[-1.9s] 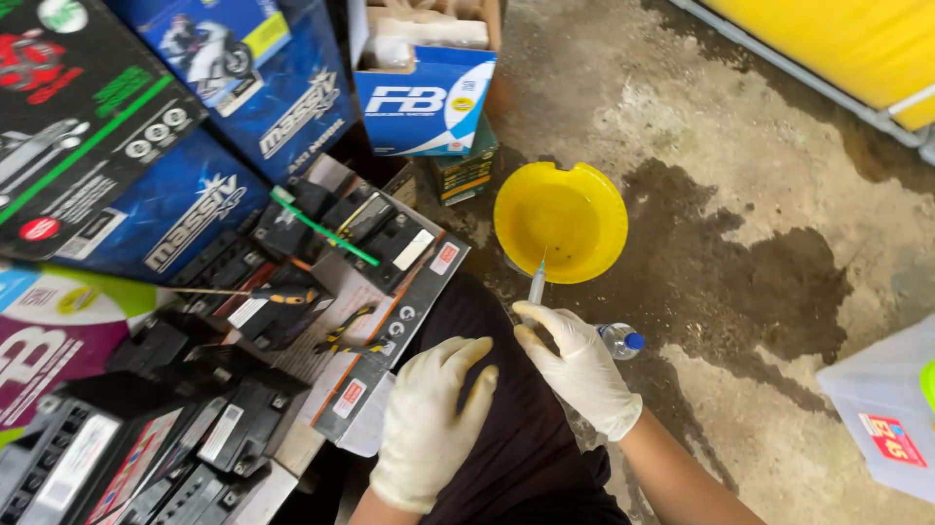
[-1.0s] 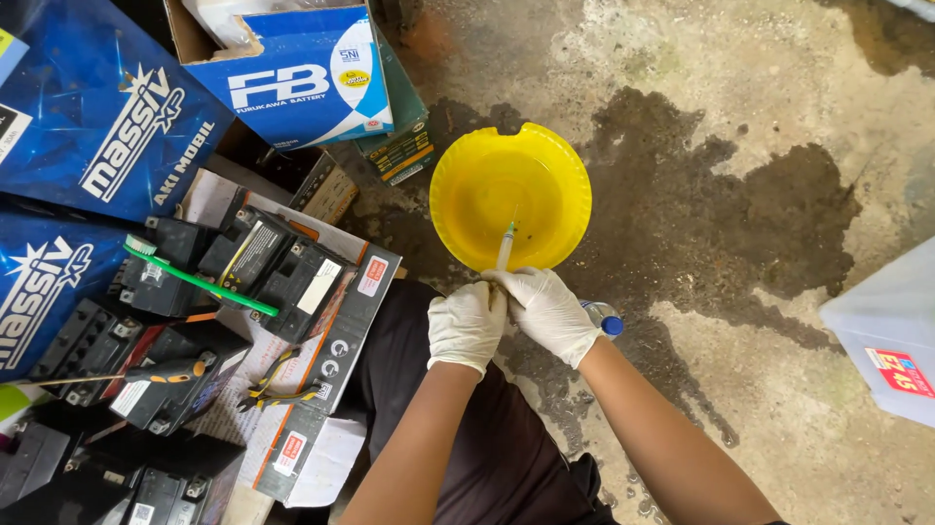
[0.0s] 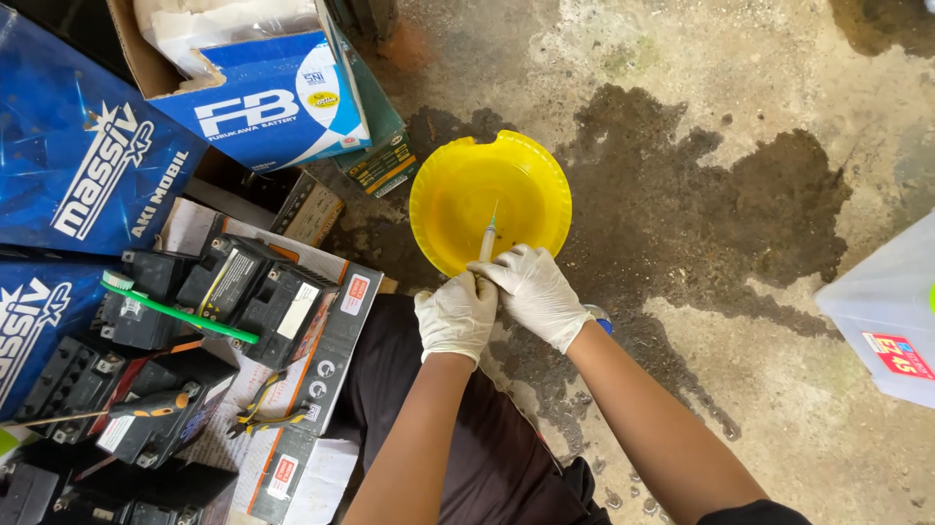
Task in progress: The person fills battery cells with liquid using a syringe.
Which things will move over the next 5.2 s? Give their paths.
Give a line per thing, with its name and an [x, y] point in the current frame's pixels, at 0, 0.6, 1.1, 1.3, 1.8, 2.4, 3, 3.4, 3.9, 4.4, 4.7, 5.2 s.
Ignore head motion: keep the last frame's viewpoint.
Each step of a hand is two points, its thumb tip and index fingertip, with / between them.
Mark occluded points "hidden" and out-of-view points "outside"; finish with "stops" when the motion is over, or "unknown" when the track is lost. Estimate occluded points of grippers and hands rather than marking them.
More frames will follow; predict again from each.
right hand: [499, 278]/[478, 270] [495, 276]/[484, 265] [499, 288]/[478, 260] [489, 294]/[474, 256] [485, 277]/[478, 261] [491, 292]/[476, 267] [500, 275]/[479, 266] [501, 274]/[480, 271] [496, 271]/[482, 266] [492, 270]/[481, 263] stops

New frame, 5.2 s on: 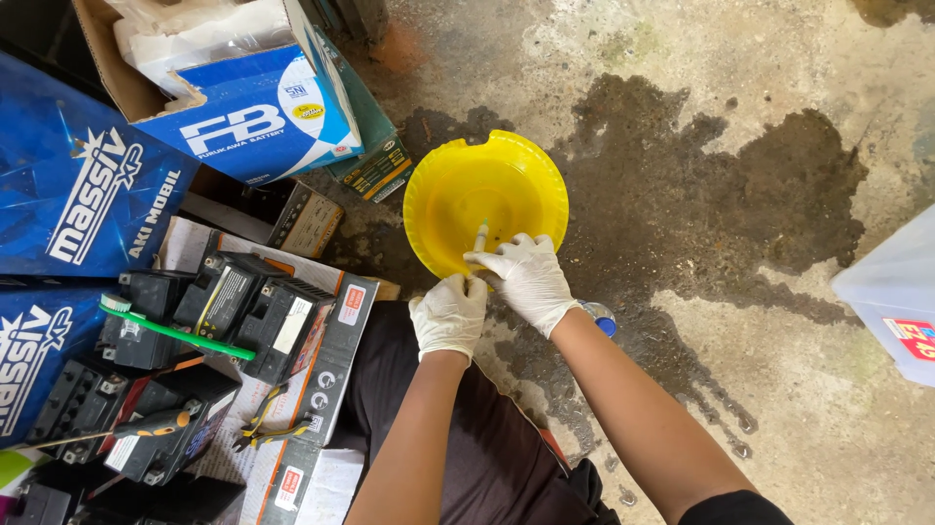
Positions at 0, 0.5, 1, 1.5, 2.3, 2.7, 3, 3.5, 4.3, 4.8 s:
left hand: [471, 277]/[470, 301] [473, 279]/[470, 305] [473, 281]/[471, 305] [465, 288]/[463, 309] [470, 290]/[468, 311] [469, 292]/[467, 315] stops

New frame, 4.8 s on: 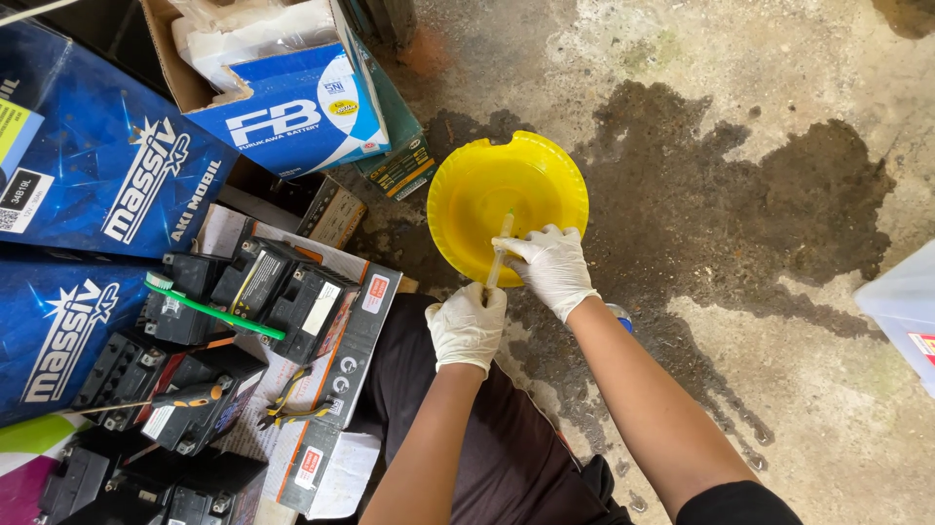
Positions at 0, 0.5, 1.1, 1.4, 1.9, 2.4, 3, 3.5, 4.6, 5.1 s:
clear plastic syringe with green needle hub: [500, 248] [500, 250] [500, 251] [498, 252] [498, 254] [496, 278] [380, 436] outside outside outside
left hand: [493, 290]/[489, 313] [493, 290]/[488, 313] [492, 291]/[489, 313] [492, 291]/[489, 313] [491, 292]/[488, 314] [493, 321]/[487, 340] [314, 429]/[344, 376] outside outside outside
right hand: [505, 262]/[506, 250] [505, 263]/[505, 252] [506, 264]/[505, 253] [504, 264]/[504, 252] [504, 266]/[504, 252] [499, 282]/[492, 269] [394, 435]/[362, 432] outside outside outside

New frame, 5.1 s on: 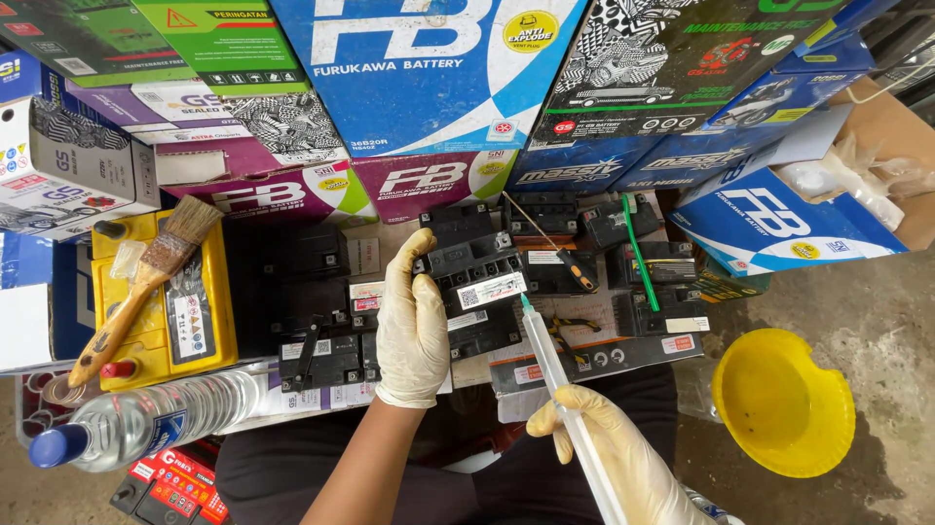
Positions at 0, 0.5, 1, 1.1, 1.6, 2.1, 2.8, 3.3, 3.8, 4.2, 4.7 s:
clear plastic syringe with green needle hub: [564, 404] [563, 405] [576, 391] [579, 386] [595, 374] [597, 373] [626, 341] [627, 290] [616, 288] stops
right hand: [566, 395]/[544, 417] [566, 394]/[543, 417] [587, 381]/[562, 377] [593, 374]/[568, 360] [621, 395]/[585, 340] [704, 460]/[588, 343] [801, 407]/[604, 307] [785, 270]/[602, 263] [763, 269]/[594, 266] [752, 269]/[594, 268] [740, 272]/[591, 266]

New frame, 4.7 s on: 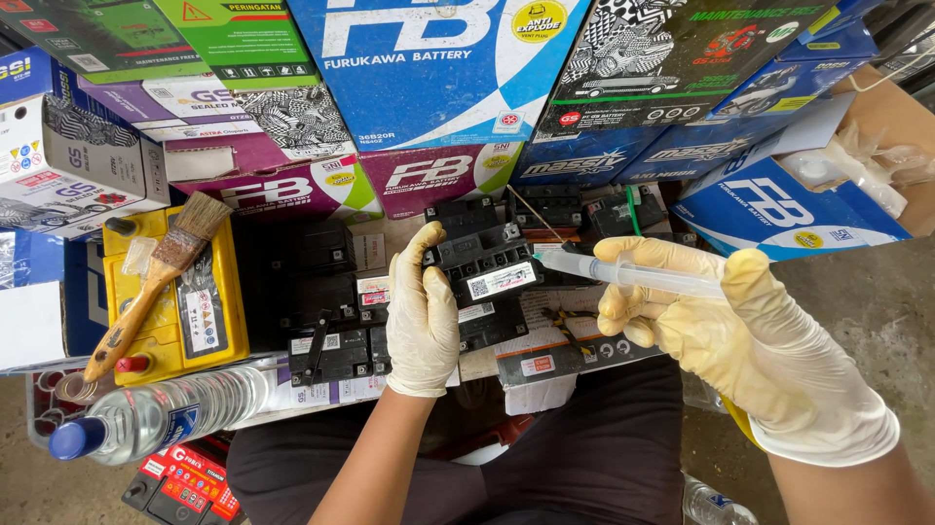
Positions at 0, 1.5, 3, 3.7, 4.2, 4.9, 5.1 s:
right hand: [752, 251]/[602, 253] [728, 257]/[606, 259] [708, 260]/[611, 256] [685, 259]/[610, 259] [689, 267]/[609, 258] [675, 259]/[611, 259] [677, 259]/[613, 258]

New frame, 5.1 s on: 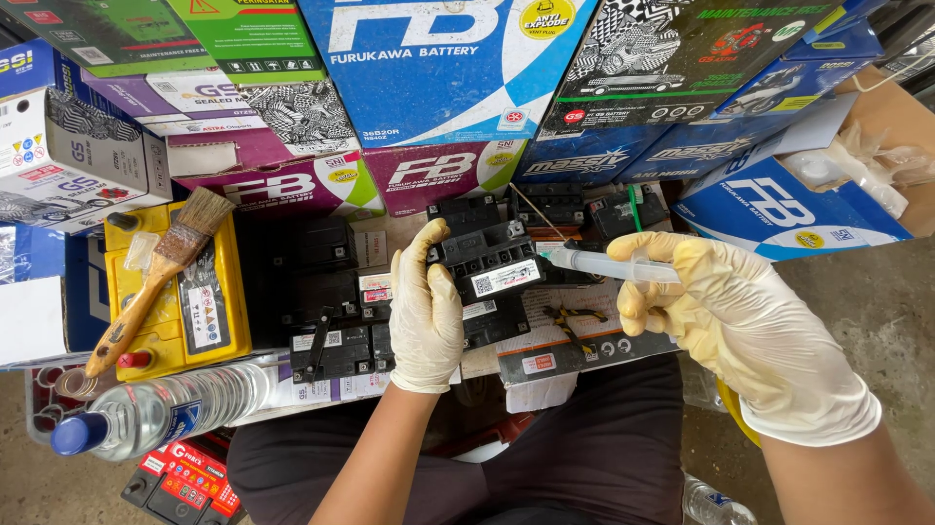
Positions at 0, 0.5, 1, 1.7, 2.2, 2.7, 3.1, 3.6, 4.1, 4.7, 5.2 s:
clear plastic syringe with green needle hub: [612, 267] [609, 240] [590, 187] [584, 162] [562, 173] [571, 165] [581, 163] [601, 168] [594, 162] [592, 157] [576, 167]
right hand: [685, 255]/[619, 255] [636, 230]/[604, 207] [601, 166]/[619, 112] [633, 106]/[584, 91] [591, 124]/[552, 102] [596, 114]/[545, 107] [613, 107]/[564, 98] [660, 116]/[604, 114] [629, 118]/[578, 98] [629, 106]/[570, 95] [620, 104]/[564, 107]

